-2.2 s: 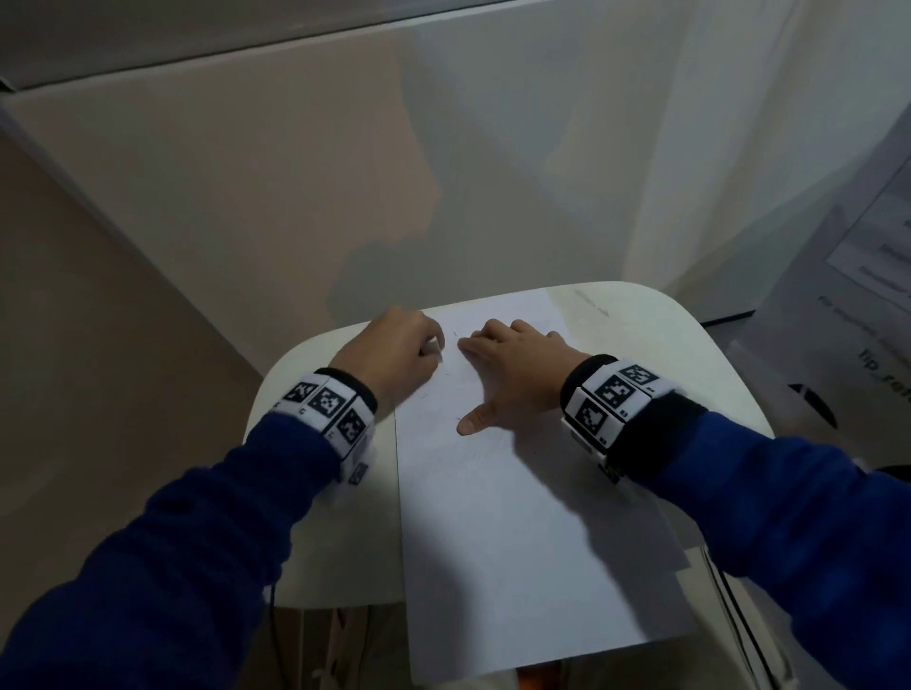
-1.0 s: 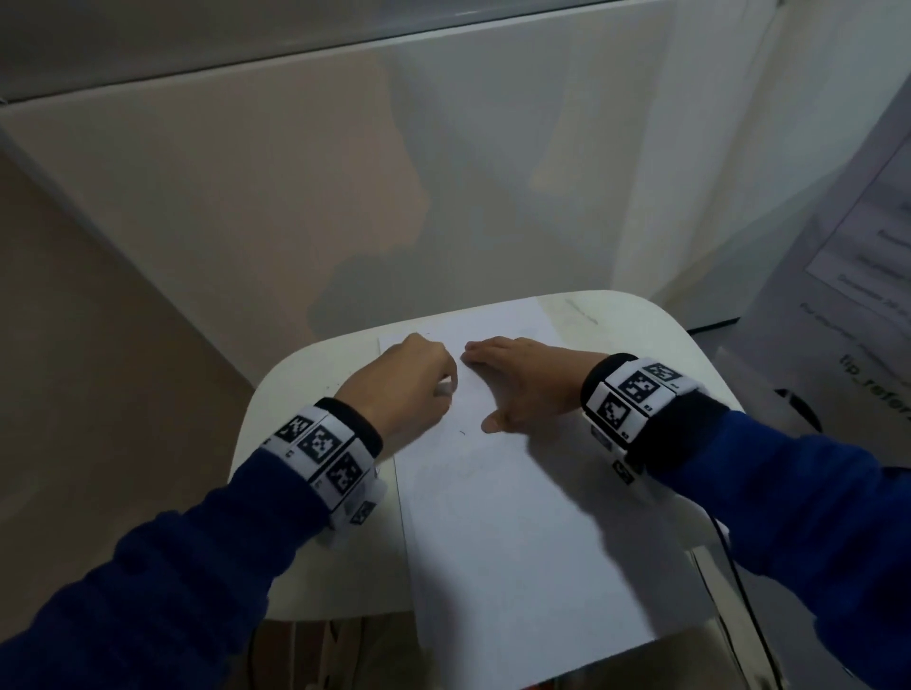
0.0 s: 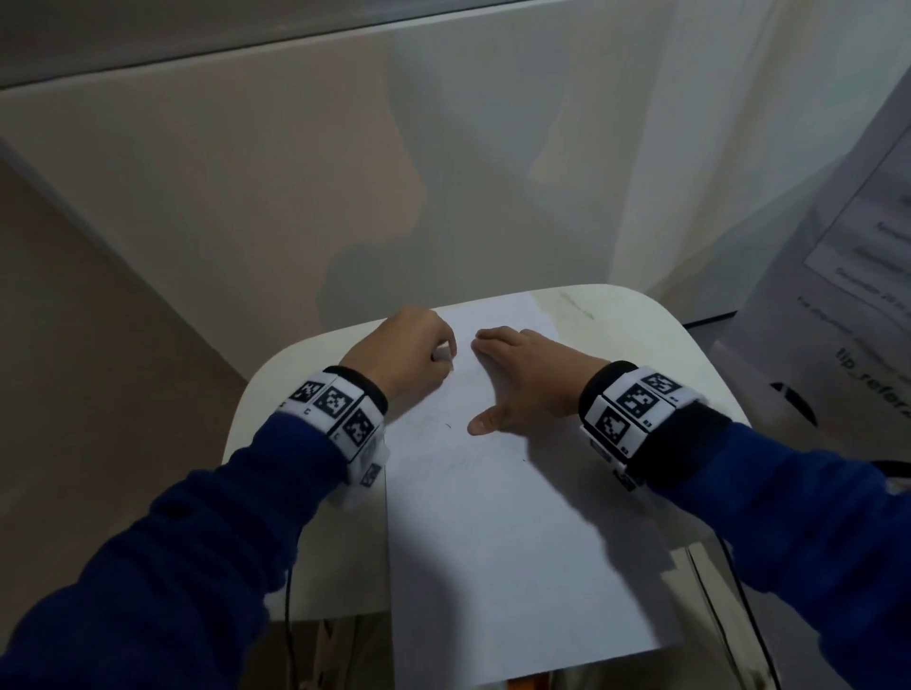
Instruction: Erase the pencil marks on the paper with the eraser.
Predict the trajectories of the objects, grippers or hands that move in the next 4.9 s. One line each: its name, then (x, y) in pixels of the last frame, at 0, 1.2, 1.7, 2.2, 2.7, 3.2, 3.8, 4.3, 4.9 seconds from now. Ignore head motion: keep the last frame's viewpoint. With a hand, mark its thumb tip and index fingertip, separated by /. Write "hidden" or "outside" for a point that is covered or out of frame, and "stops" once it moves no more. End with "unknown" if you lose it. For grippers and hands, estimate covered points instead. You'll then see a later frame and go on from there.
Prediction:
small white eraser: (441, 351) (459, 361) (468, 348) (460, 341) (449, 344) (440, 355) (433, 398) (419, 391) (414, 379)
white paper sheet with pencil marks: (501, 472) (507, 474) (507, 474) (507, 474) (507, 474) (507, 474) (507, 474) (507, 474) (527, 475)
left hand: (438, 354)/(450, 364) (453, 365)/(465, 374) (461, 352)/(473, 362) (457, 346)/(466, 357) (443, 349)/(450, 363) (435, 360)/(443, 370) (427, 400)/(439, 415) (413, 396)/(428, 408) (412, 385)/(424, 393)
right hand: (469, 426)/(478, 343) (485, 420)/(492, 347) (487, 419)/(489, 345) (490, 413)/(493, 351) (485, 423)/(486, 355) (487, 423)/(466, 349) (489, 425)/(454, 358) (490, 425)/(458, 353) (480, 429)/(449, 356)

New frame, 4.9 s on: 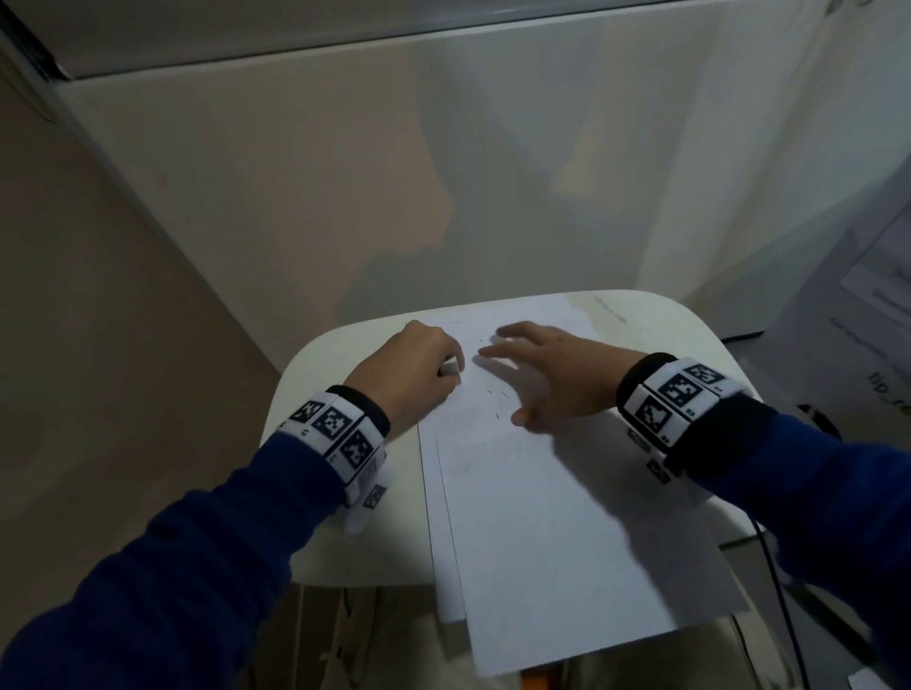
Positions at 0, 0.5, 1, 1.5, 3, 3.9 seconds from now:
small white eraser: (448, 368) (438, 394) (440, 399) (446, 394) (450, 380) (457, 393)
left hand: (446, 374)/(458, 383) (433, 400)/(446, 408) (439, 404)/(450, 415) (439, 400)/(451, 413) (441, 384)/(454, 393) (455, 397)/(468, 406)
right hand: (511, 420)/(483, 349) (495, 430)/(463, 364) (485, 433)/(460, 366) (485, 432)/(461, 364) (482, 435)/(461, 365) (482, 439)/(468, 360)

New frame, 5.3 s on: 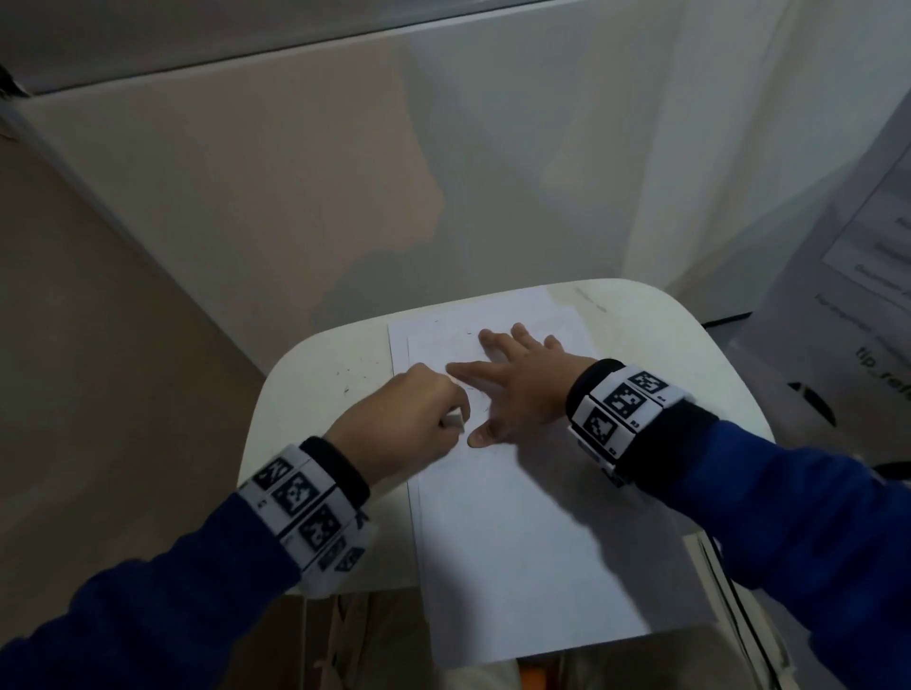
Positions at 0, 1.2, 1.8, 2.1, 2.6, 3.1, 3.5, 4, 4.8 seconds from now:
small white eraser: (453, 420) (429, 424) (435, 421) (429, 410) (419, 393) (422, 401) (420, 421) (422, 414) (415, 423)
white paper sheet with pencil marks: (531, 467) (531, 467) (531, 467) (521, 446) stops
left hand: (451, 421)/(463, 428) (422, 428)/(436, 430) (432, 431)/(444, 431) (427, 403)/(439, 409) (420, 393)/(431, 396) (417, 408)/(431, 410) (415, 426)/(429, 427) (419, 419)/(431, 418) (420, 428)/(427, 427)
right hand: (466, 440)/(450, 360) (464, 439)/(450, 362) (464, 437)/(448, 361) (456, 411)/(444, 348) (448, 423)/(439, 364) (465, 442)/(441, 364) (461, 456)/(441, 367) stops

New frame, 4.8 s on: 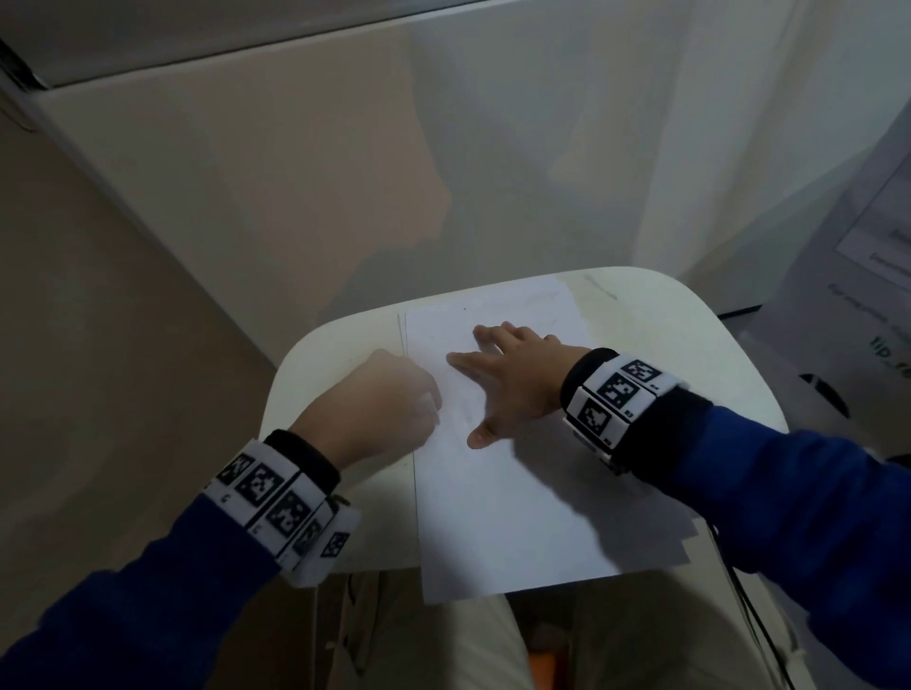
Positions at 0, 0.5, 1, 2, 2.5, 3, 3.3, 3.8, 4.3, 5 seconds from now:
small white eraser: (427, 407) (439, 420) (450, 418) (430, 424) (422, 426) (449, 427) (452, 381) (450, 379) (450, 382) (469, 423)
left hand: (432, 412)/(439, 411) (444, 426)/(456, 426) (454, 418)/(467, 420) (435, 428)/(446, 430) (428, 430)/(439, 429) (454, 429)/(463, 431) (449, 381)/(460, 389) (450, 378)/(461, 383) (450, 378)/(461, 384) (471, 423)/(480, 429)

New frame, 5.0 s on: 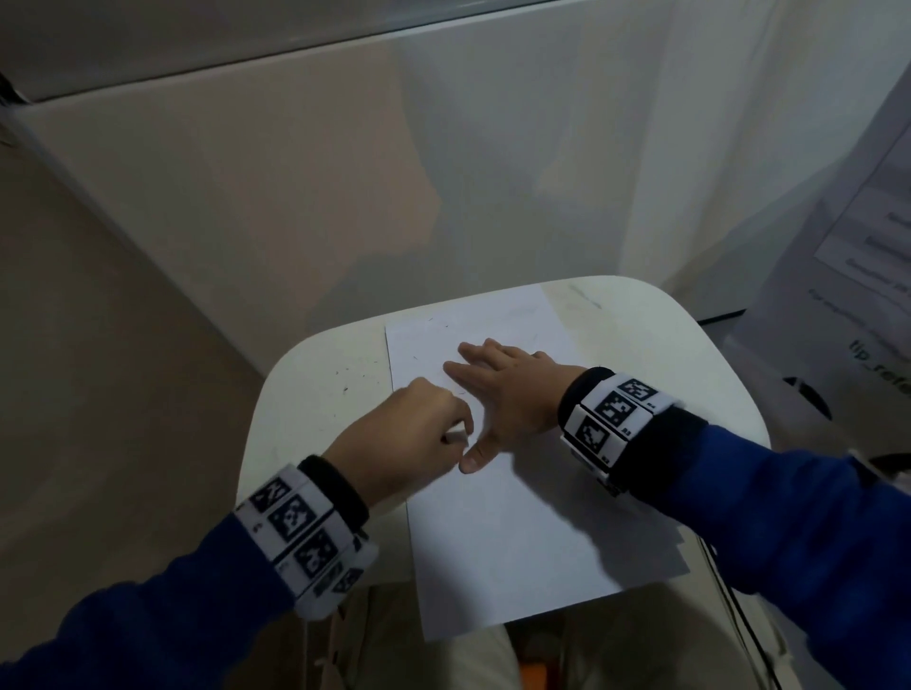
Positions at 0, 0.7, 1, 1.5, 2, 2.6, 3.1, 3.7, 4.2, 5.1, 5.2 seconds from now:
small white eraser: (455, 434) (442, 385) (450, 408) (456, 398) (455, 383) (459, 371) (482, 391) (484, 367) (486, 372) (494, 396) (484, 382)
white paper sheet with pencil marks: (515, 441) (521, 459) stops
left hand: (457, 434)/(466, 439) (440, 388)/(453, 395) (447, 407)/(462, 412) (455, 399)/(468, 403) (456, 382)/(465, 386) (461, 375)/(470, 378) (482, 388)/(487, 398) (482, 366)/(480, 380) (484, 377)/(486, 386) (491, 394)/(499, 401) (481, 383)/(487, 391)
right hand: (461, 468)/(449, 360) (492, 448)/(483, 355) (493, 454)/(483, 355) (490, 454)/(485, 353) (490, 455)/(475, 358) (490, 455)/(485, 352) stops

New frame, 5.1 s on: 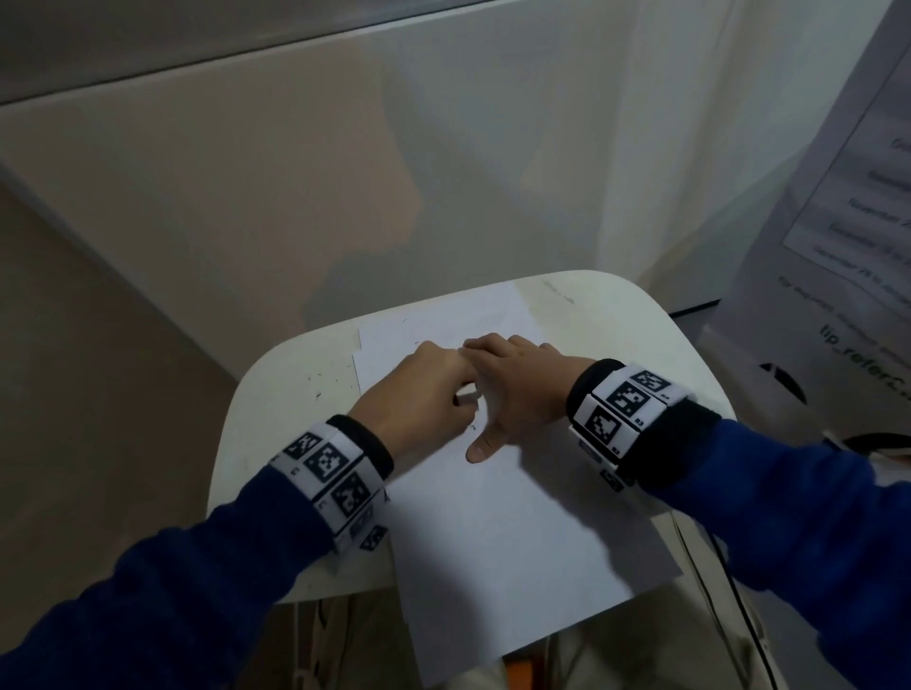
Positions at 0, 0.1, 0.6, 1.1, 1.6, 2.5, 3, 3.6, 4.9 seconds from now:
small white eraser: (467, 396) (457, 382) (432, 373) (423, 388) (420, 406) (429, 412) (444, 413) (463, 423) (462, 437)
left hand: (464, 394)/(472, 401) (453, 384)/(460, 391) (434, 377)/(447, 378) (423, 391)/(436, 395) (420, 408)/(432, 412) (429, 413)/(444, 413) (444, 414)/(457, 418) (457, 424)/(468, 431) (457, 436)/(470, 445)
right hand: (468, 458)/(458, 354) (467, 457)/(458, 355) (460, 457)/(462, 356) (456, 455)/(459, 357) (456, 455)/(459, 360) (479, 466)/(462, 358) (479, 470)/(461, 360) stops

